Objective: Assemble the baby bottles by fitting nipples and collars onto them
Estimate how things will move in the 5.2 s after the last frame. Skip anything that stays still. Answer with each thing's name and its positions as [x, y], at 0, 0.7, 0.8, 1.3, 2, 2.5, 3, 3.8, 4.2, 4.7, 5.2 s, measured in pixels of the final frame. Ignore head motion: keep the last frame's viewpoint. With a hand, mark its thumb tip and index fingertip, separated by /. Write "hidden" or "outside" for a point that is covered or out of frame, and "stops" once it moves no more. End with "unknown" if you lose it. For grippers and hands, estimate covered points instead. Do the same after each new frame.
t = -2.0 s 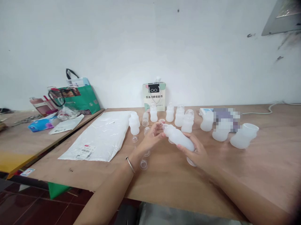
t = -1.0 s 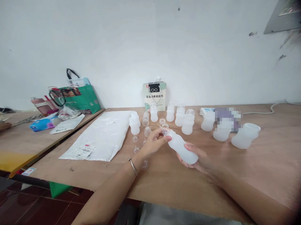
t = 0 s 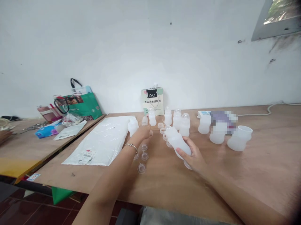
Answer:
frosted baby bottle: [179, 142] [171, 147] [170, 149] [172, 149] [173, 146] [196, 133] [194, 133] [190, 135] stops
white collar with nipple: [170, 131] [161, 139] [160, 141] [164, 142] [163, 139] [200, 124] [198, 124] [196, 126] stops
clear dome cap: [148, 136] [153, 136] [153, 138] [158, 139] [158, 136] [201, 120] [199, 121] stops
white collar ring: [188, 164] [188, 164] [188, 164] [188, 164] [188, 164] [188, 164] [188, 164] [188, 161] [173, 150] [166, 142] [165, 141]
clear silicone nipple: [144, 156] [144, 156] [144, 156] [144, 156] [144, 156] [144, 156] [144, 156] [144, 157] [148, 149] [154, 137] [163, 140]
right hand: [177, 147]/[177, 138] [173, 153]/[171, 142] [173, 155]/[171, 141] [174, 155]/[173, 142] [173, 153]/[173, 144] [191, 138]/[198, 134] [189, 136]/[201, 132] [184, 166]/[185, 157] [177, 146]/[172, 147] [170, 140]/[167, 137] [170, 139]/[167, 138]

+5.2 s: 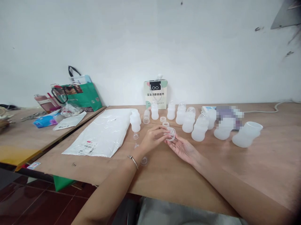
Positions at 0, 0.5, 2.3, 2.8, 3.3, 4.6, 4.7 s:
frosted baby bottle: [247, 134] [247, 134] [247, 134] [220, 139] [197, 142] [175, 137] [176, 138]
white collar ring: [170, 134] [170, 133] [168, 133] [164, 127] [160, 124] [164, 127] [164, 127]
clear silicone nipple: [169, 133] [169, 133] [166, 132] [167, 125] [161, 124] stops
left hand: [170, 136]/[172, 133] [171, 141]/[172, 135] [173, 138]/[172, 126] [166, 130]/[168, 121] [163, 125]/[158, 123] [163, 126]/[165, 126] [163, 126]/[166, 126]
right hand: [173, 133]/[170, 132] [173, 134]/[171, 131] [188, 152]/[185, 143] unknown

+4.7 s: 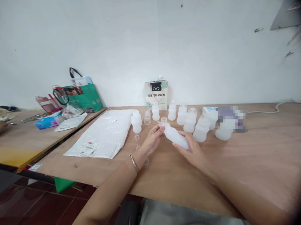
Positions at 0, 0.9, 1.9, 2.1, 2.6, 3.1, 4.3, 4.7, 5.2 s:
frosted baby bottle: [178, 139] [177, 141] [177, 141] [179, 143] [177, 143] [175, 142] [179, 142] [178, 143] [176, 145]
white collar ring: [166, 128] [165, 129] [167, 129] [168, 129] [168, 130] [167, 129] [174, 127] [173, 128] [170, 130]
clear silicone nipple: [161, 126] [161, 125] [162, 126] [164, 126] [164, 126] [164, 125] [172, 122] [170, 123] [167, 125]
clear dome cap: [147, 120] [147, 120] [147, 120] [147, 120] [147, 120] [147, 120] [148, 117] [150, 114] [158, 114]
left hand: [164, 127]/[168, 127] [165, 128]/[167, 120] [167, 130]/[168, 125] [166, 130]/[169, 123] [167, 130]/[170, 124] [167, 129]/[170, 125] [153, 121]/[153, 118] [155, 121]/[152, 115] [160, 118]/[160, 114]
right hand: [176, 143]/[176, 133] [176, 143]/[173, 135] [177, 141]/[175, 136] [182, 135]/[172, 140] [177, 141]/[173, 138] [175, 144]/[173, 137] [176, 144]/[173, 137] [174, 145]/[171, 138] [173, 148]/[170, 139]

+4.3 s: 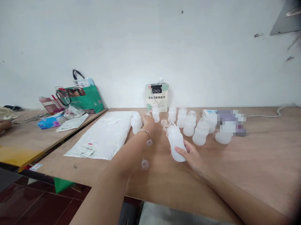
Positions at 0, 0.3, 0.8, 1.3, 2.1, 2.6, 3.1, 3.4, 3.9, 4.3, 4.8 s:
frosted baby bottle: [177, 145] [176, 146] [174, 148] [174, 151] [174, 153] [193, 147] [213, 141] stops
white collar ring: [173, 130] [172, 132] [169, 133] [168, 136] [171, 138] [194, 135] [218, 132] stops
clear silicone nipple: [171, 125] [169, 126] [166, 128] [166, 130] [170, 132] hidden hidden hidden hidden hidden hidden
clear dome cap: [148, 119] [150, 116] [157, 117] [164, 130] [170, 133] [196, 131] [221, 128] stops
clear silicone nipple: [145, 164] [145, 164] [145, 164] [145, 164] [145, 164] [145, 164] [145, 164] [145, 164] [145, 164] [146, 161] [169, 131]
left hand: [153, 123]/[153, 120] [155, 123]/[152, 118] [159, 121]/[160, 117] [165, 129]/[167, 124] [171, 136]/[173, 123] [162, 128]/[165, 120] [156, 123]/[162, 121] [154, 123]/[161, 123] [152, 170]/[150, 158] [145, 162]/[150, 156] [171, 135]/[172, 132]
right hand: [175, 147]/[172, 140] [173, 148]/[170, 141] [172, 151]/[169, 142] [171, 154]/[169, 146] [171, 156]/[170, 144] unknown

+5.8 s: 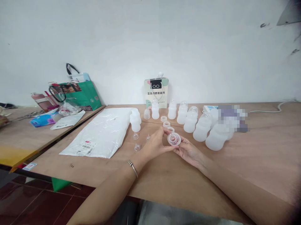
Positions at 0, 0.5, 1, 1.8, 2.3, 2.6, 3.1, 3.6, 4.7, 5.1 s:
frosted baby bottle: [230, 130] [230, 130] [230, 130] [230, 130] [233, 125] [216, 127] [176, 132] [178, 135] [179, 140] [179, 141]
white collar ring: [174, 139] [172, 143] [171, 142] [167, 140] [165, 131] [163, 128] [162, 122] [164, 127] [165, 127] [167, 128]
clear silicone nipple: [174, 139] [173, 143] [172, 141] [170, 139] [165, 130] [164, 127] [158, 122] [159, 125] [161, 124] [163, 125]
left hand: [178, 147]/[172, 134] [178, 150]/[176, 139] [178, 148]/[176, 137] [170, 146]/[174, 136] [167, 137]/[170, 126] [167, 134]/[167, 124] [158, 122]/[162, 121] [163, 126]/[163, 127] [164, 129]/[165, 121] [165, 130]/[164, 124]
right hand: [173, 143]/[173, 137] [173, 143]/[174, 142] [173, 144]/[175, 143] [191, 145]/[192, 139] [222, 134]/[231, 131] unknown

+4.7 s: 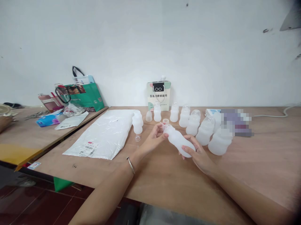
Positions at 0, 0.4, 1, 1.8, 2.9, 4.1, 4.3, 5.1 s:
frosted baby bottle: [182, 143] [182, 144] [182, 148] [181, 143] [183, 142] [180, 146] [178, 148] [177, 148]
clear silicone nipple: [164, 127] [166, 128] [165, 130] [168, 122] [170, 121] [168, 126] [166, 128] [165, 130]
clear dome cap: [149, 117] [149, 117] [149, 117] [149, 117] [151, 114] [167, 124] [167, 128] [165, 130]
left hand: [166, 132]/[167, 124] [167, 133]/[167, 126] [169, 134]/[171, 132] [156, 122]/[161, 120] [152, 118]/[155, 115] [170, 128]/[167, 116] [165, 125]/[167, 121] [170, 132]/[167, 121]
right hand: [183, 144]/[182, 141] [185, 143]/[181, 144] [184, 142]/[176, 147] [184, 143]/[176, 142] [185, 142]/[177, 139] [181, 146]/[176, 142] [175, 153]/[173, 144] [173, 152]/[171, 141]

